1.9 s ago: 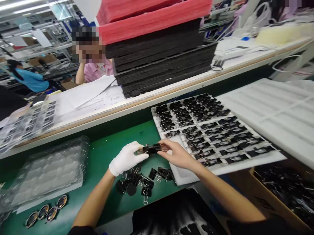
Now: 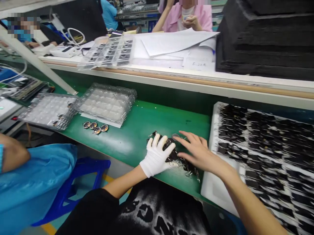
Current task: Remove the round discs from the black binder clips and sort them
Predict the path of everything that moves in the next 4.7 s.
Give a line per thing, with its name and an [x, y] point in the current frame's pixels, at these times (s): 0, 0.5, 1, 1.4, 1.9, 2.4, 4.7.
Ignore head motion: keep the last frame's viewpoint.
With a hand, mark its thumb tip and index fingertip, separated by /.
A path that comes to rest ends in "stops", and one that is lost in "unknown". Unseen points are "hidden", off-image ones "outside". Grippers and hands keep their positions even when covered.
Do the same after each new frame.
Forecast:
round watch case: [104, 128] [104, 128] [150, 128] [159, 121] [170, 122] [172, 124] [179, 125]
dark round disc: [176, 137] [172, 139] [177, 126] [177, 119] [171, 121] [173, 123] [179, 125]
black binder clip: [184, 142] [184, 142] [184, 142] [184, 142] [184, 142] [186, 141] [173, 124]
left hand: [177, 166]/[174, 145] [89, 121]/[92, 120] [148, 131]/[144, 125] [160, 126]/[159, 119] [173, 129]/[171, 120] [173, 128]/[173, 120] [175, 128]/[179, 119]
right hand: [178, 151]/[173, 137] [177, 139]/[171, 137] [180, 129]/[174, 125] [176, 121]/[174, 115] [175, 125]/[170, 124] [187, 136]/[184, 138] [191, 131]/[188, 130]

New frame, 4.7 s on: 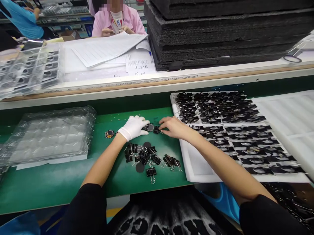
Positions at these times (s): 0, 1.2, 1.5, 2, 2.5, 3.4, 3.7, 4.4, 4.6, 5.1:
round watch case: [150, 128] [153, 128] [175, 145] [198, 139] [197, 140] [197, 140] hidden hidden hidden hidden
round watch case: hidden hidden [119, 142] [119, 142] [119, 142] [119, 142] [118, 143] [140, 129] stops
dark round disc: [150, 127] [153, 127] [175, 144] hidden hidden hidden hidden hidden hidden hidden
dark round disc: [147, 145] [147, 145] [147, 145] [147, 145] [147, 145] [147, 145] [147, 145] [147, 135] [144, 131] [142, 129]
black binder clip: [145, 128] [148, 127] [169, 143] hidden hidden hidden hidden hidden hidden hidden
black binder clip: [157, 130] [157, 129] [179, 146] [203, 139] hidden hidden hidden hidden hidden hidden
left hand: [148, 133]/[148, 122] [150, 131]/[151, 125] [172, 149]/[168, 141] [194, 144]/[182, 139] [185, 135]/[180, 128] [180, 130]/[174, 131] [125, 136]/[117, 128] [143, 132]/[141, 119] [144, 135]/[142, 120] [145, 134]/[143, 122]
right hand: [161, 130]/[158, 130] [158, 116]/[156, 113] [185, 151]/[179, 144] [219, 158]/[218, 151] [212, 137]/[204, 134] [206, 133]/[200, 132] [194, 149]/[184, 146] [149, 134]/[149, 138] [146, 128]/[146, 130] [145, 143]/[151, 142]

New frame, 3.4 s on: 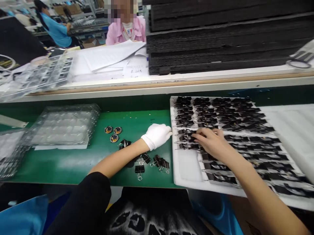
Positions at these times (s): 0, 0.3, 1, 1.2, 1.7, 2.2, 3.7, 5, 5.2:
round watch case: [114, 138] [113, 139] [135, 128] [136, 128] [136, 129] [135, 127] [139, 128] [141, 128] [143, 128]
dark round disc: [139, 143] [139, 143] [140, 134] [138, 130] [137, 128] [136, 126] [140, 128] [142, 127] [144, 128]
black binder clip: hidden hidden hidden hidden hidden [146, 133] [139, 122] [137, 127] [140, 127]
black binder clip: hidden hidden [145, 161] [145, 161] [145, 161] [145, 161] [146, 157] [148, 132] [149, 132]
left hand: [170, 132]/[166, 133] [120, 132]/[115, 125] [139, 131]/[138, 119] [139, 134]/[139, 120] [140, 133]/[139, 122] [138, 132]/[137, 123] [136, 133]/[144, 125] [136, 128]/[142, 123] [139, 128]/[146, 123]
right hand: [197, 138]/[192, 136] [179, 151]/[170, 147] [141, 133]/[142, 137] [140, 128]/[140, 129] [137, 141]/[143, 140] [146, 130]/[150, 129] [145, 154]/[147, 158] [152, 118]/[156, 115] [154, 118]/[157, 116]

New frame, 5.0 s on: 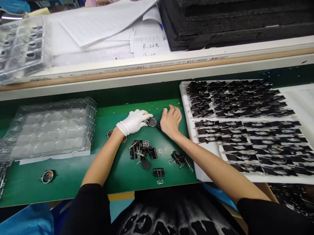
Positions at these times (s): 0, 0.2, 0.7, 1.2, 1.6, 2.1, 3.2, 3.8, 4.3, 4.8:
round watch case: [152, 123] [155, 123] [158, 123] [193, 151] [213, 145] [216, 147] hidden hidden hidden hidden
round watch case: hidden hidden hidden [124, 138] [124, 138] [124, 138] [147, 124] stops
dark round disc: [152, 122] [155, 122] [158, 122] [193, 151] hidden hidden hidden hidden hidden hidden
dark round disc: [146, 164] [146, 164] [146, 164] [146, 164] [146, 164] [146, 164] [146, 164] [149, 142] [152, 124] [150, 124]
black binder clip: [147, 121] [150, 122] [153, 120] [186, 149] hidden hidden hidden hidden hidden hidden
black binder clip: [159, 127] [161, 126] [162, 125] [196, 150] hidden hidden hidden hidden hidden hidden
black binder clip: hidden hidden hidden hidden hidden hidden [167, 130] [157, 126] stops
left hand: [146, 123]/[152, 117] [149, 123]/[156, 117] [152, 122]/[157, 115] [187, 155]/[182, 145] [207, 150]/[195, 143] [212, 155]/[200, 144] [151, 131]/[150, 121] [153, 130]/[151, 121] [153, 130]/[150, 122] [153, 130]/[151, 116]
right hand: [166, 110]/[168, 106] [169, 111]/[169, 107] [175, 106]/[168, 107] [206, 155]/[203, 145] [241, 156]/[254, 149] [219, 168]/[219, 160] [172, 130]/[167, 132] [145, 171]/[150, 165] [156, 124]/[154, 128] [153, 120]/[152, 122]

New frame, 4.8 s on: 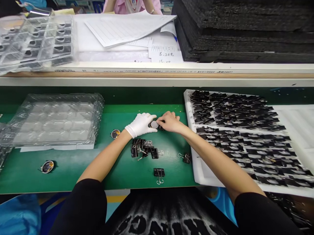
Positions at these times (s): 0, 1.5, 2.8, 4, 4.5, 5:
round watch case: [154, 125] [158, 129] [155, 126] [159, 130] [161, 129] [163, 130]
dark round disc: [154, 124] [158, 128] [155, 125] [159, 129] [161, 129] [163, 130]
black binder clip: [155, 153] [155, 153] [158, 150] [165, 130] [166, 131] [169, 131]
left hand: [156, 130]/[155, 117] [160, 135]/[158, 124] [152, 130]/[163, 120] [155, 133]/[154, 124] [158, 134]/[154, 126] [158, 134]/[156, 126]
right hand: [157, 120]/[156, 123] [172, 110]/[171, 108] [163, 148]/[168, 156] [174, 113]/[175, 110] stops

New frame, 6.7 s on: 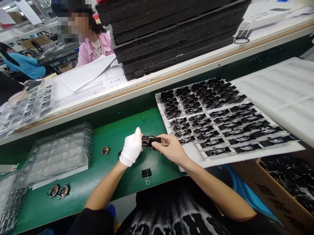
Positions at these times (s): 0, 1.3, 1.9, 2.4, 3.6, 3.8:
round watch case: [150, 142] [189, 147] hidden hidden hidden hidden
round watch case: [105, 150] [105, 150] [114, 146] [121, 142] [129, 136] [130, 136]
black binder clip: [145, 140] [183, 149] hidden hidden hidden hidden
black binder clip: [156, 142] [194, 145] hidden hidden hidden hidden
left hand: [143, 135]/[143, 135] [183, 152]/[173, 149] [110, 148]/[108, 142] [126, 145]/[121, 138] [133, 139]/[129, 131] [133, 139]/[129, 130]
right hand: [151, 143]/[152, 142] [201, 149]/[201, 147] [172, 165]/[163, 162] [145, 152]/[134, 148] [133, 137]/[127, 133] [149, 135]/[140, 129]

